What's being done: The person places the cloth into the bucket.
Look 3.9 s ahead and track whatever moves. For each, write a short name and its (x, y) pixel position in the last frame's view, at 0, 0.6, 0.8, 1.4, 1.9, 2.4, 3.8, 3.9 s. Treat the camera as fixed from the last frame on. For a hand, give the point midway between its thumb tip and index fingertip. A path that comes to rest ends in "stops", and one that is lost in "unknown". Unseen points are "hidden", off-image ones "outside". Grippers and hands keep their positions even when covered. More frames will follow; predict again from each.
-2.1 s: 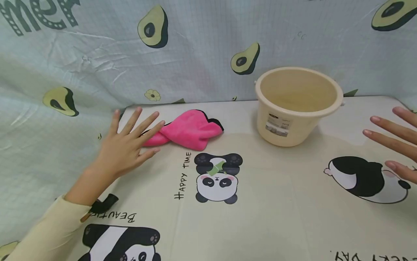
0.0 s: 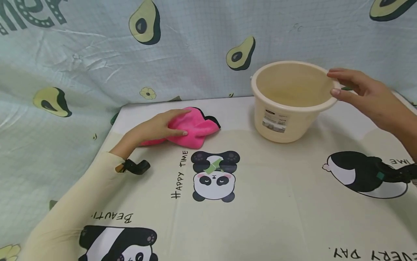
pink cloth with black trim: (189, 127) (189, 128) (188, 128) (201, 112) (211, 100) (220, 86) (235, 60) (238, 57)
left hand: (187, 122) (187, 123) (187, 122) (196, 113) (206, 98) (215, 84) (225, 63) (227, 62)

